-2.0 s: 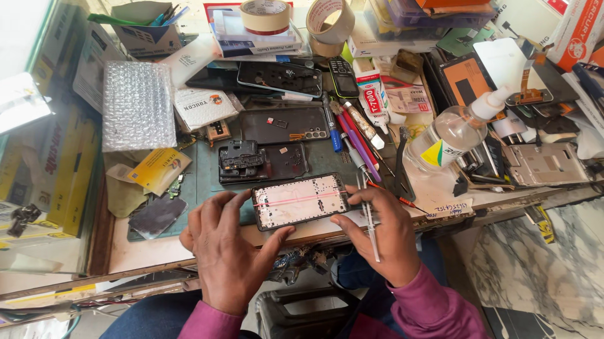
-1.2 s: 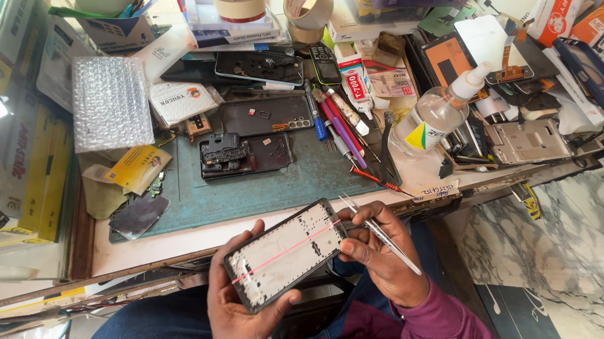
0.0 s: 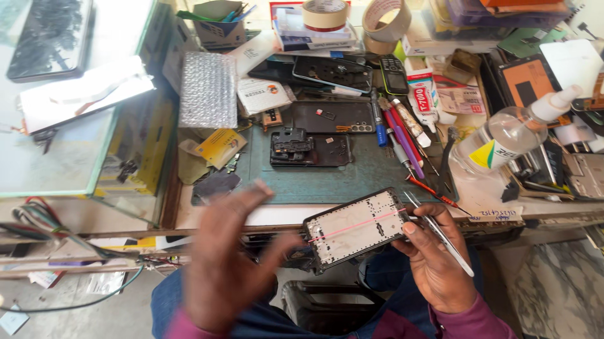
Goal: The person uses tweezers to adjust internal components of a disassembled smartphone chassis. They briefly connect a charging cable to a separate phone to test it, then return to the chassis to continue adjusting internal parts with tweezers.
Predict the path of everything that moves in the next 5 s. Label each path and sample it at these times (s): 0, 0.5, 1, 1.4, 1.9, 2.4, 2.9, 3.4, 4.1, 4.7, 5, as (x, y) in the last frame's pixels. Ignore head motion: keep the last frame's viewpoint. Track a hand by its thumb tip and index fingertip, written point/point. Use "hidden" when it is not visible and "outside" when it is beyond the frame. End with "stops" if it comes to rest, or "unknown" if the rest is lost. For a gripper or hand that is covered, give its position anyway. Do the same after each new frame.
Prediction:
smartphone chassis with pink rubber band: (357, 229) (361, 232) (358, 235) (357, 239) (357, 221) (337, 219) (322, 223) (321, 226) (324, 233) (324, 226) (321, 225)
metal tweezers: (439, 234) (444, 239) (436, 239) (438, 242) (439, 229) (415, 224) (422, 225) (410, 220) (405, 237) (407, 232) (405, 230)
black smartphone with glossy screen: (52, 36) (20, 35) (1, 35) outside outside hidden hidden hidden hidden hidden hidden
right hand: (410, 228)/(417, 212) (416, 232)/(422, 214) (409, 233)/(415, 218) (406, 235)/(414, 219) (408, 223)/(416, 205) (383, 219)/(391, 203) (398, 211)/(390, 183) (384, 216)/(385, 205) (378, 227)/(382, 218) (379, 224)/(383, 213) (379, 222)/(384, 214)

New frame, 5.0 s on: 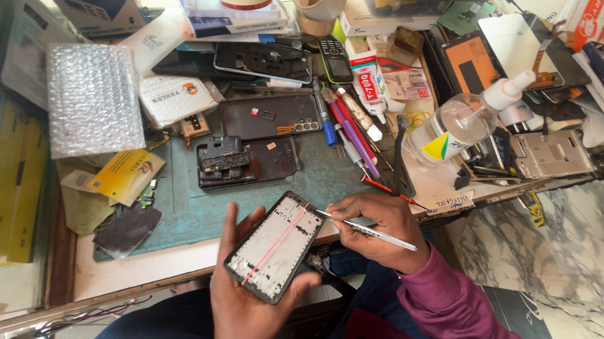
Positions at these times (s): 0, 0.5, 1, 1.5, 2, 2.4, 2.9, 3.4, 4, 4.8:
metal tweezers: (365, 230) (367, 229) (370, 233) (363, 235) (359, 239) (355, 232) (361, 226) (365, 228) (352, 225) (350, 217)
left hand: (315, 277)/(232, 205) (315, 260)/(278, 221) (316, 261)/(267, 221) (316, 261)/(273, 220) (312, 259)/(279, 223) (309, 258)/(275, 222) (308, 257)/(287, 227) (308, 255)/(286, 226) (307, 254)/(286, 226) (307, 253)/(283, 222)
right hand: (338, 225)/(342, 216) (338, 224)/(341, 215) (338, 229)/(341, 218) (333, 228)/(336, 221) (332, 229)/(336, 219) (329, 226)/(333, 217) (326, 224)/(330, 215) (328, 223)/(336, 214) (322, 220)/(324, 210) (318, 216)/(321, 206)

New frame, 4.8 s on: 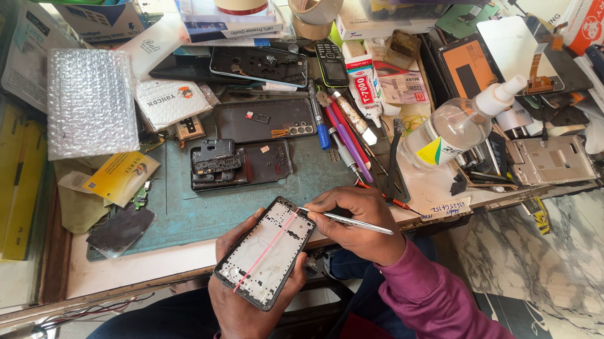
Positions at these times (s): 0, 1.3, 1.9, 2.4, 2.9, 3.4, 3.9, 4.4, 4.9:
smartphone chassis with pink rubber band: (266, 252) (271, 252) (269, 249) (268, 249) (253, 262) (253, 267) (257, 276) (242, 293) (234, 283)
metal tweezers: (346, 220) (338, 206) (329, 209) (340, 202) (332, 193) (335, 185) stops
left hand: (301, 257)/(277, 225) (307, 256)/(280, 226) (305, 252)/(280, 226) (303, 255)/(285, 229) (295, 267)/(239, 224) (290, 274)/(241, 225) (295, 288)/(259, 240) (284, 301)/(236, 248) (270, 289)/(226, 242)
right hand: (313, 219)/(317, 210) (307, 209)/(310, 204) (296, 208)/(298, 199) (304, 199)/(304, 192) (320, 201)/(351, 196) (353, 136)/(355, 125) (279, 189)/(280, 170) (378, 220)/(384, 215) (355, 171)/(364, 152)

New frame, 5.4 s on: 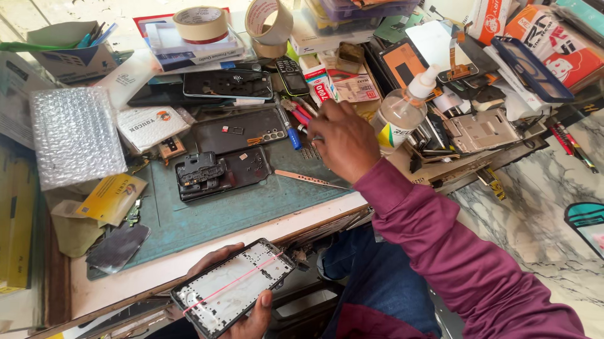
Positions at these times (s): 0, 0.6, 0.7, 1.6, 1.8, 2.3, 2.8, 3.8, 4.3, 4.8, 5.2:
smartphone chassis with pink rubber band: (233, 287) (232, 276) (234, 271) (244, 261) (244, 261) (239, 260) stops
small thin blade: hidden (318, 136) (320, 138) (279, 203) (279, 202) (271, 205) (264, 210) (263, 213) (269, 217) stops
left hand: (269, 291)/(220, 252) (272, 274)/(215, 243) (275, 271)/(217, 239) (286, 257)/(221, 226) (286, 257)/(220, 225) (282, 255)/(223, 226) (279, 259)/(223, 229) stops
right hand: (315, 144)/(316, 136) (310, 140)/(316, 137) (309, 147)/(313, 143) (283, 205)/(274, 202) (281, 198)/(273, 197) (276, 202)/(269, 198) (268, 210)/(265, 204) (268, 213)/(266, 208) (275, 215)/(271, 211) (275, 215)/(273, 210) (276, 219)/(274, 215)

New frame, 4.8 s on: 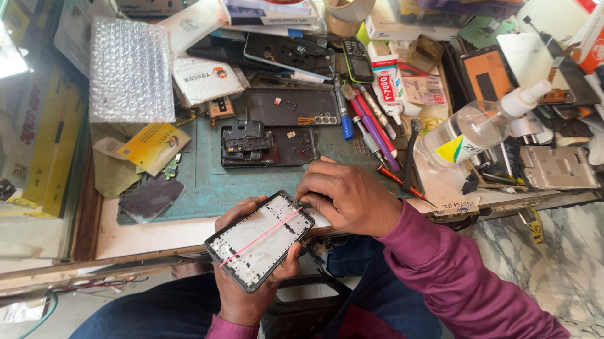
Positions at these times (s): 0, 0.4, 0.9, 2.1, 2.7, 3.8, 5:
small thin blade: (299, 202) (300, 207) (298, 203) (301, 207) (302, 207) (292, 195) (288, 191)
right hand: (306, 202)/(305, 196) (307, 206)/(305, 202) (306, 202)/(304, 195) (305, 205)/(304, 198) (304, 204)/(304, 198) (298, 199)/(299, 192) (293, 194)/(294, 188)

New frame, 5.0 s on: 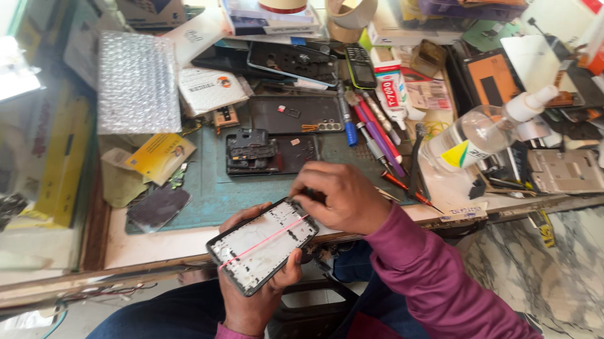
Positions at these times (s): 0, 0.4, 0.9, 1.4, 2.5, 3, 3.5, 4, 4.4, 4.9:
smartphone chassis with pink rubber band: (262, 246) (264, 246) (249, 278) (247, 267) (289, 247) (307, 239) (318, 239) (324, 266) (319, 294) (322, 296)
small thin blade: (293, 198) (307, 184) hidden hidden hidden hidden hidden hidden hidden hidden
left hand: (303, 250)/(255, 210) (305, 253)/(254, 209) (283, 294)/(247, 238) (284, 274)/(244, 226) (308, 276)/(273, 215) (273, 296)/(286, 213) (301, 290)/(297, 220) (265, 262)/(313, 228) (286, 270)/(314, 227) (292, 270)/(339, 259)
right hand: (298, 200)/(299, 194) (309, 186)/(309, 181) (312, 203)/(315, 200) (349, 194)/(348, 191) (367, 236)/(364, 228) (379, 217)/(377, 208) (378, 205)/(376, 196) (376, 221)/(373, 213) (370, 238)/(365, 231) (368, 231)/(361, 222)

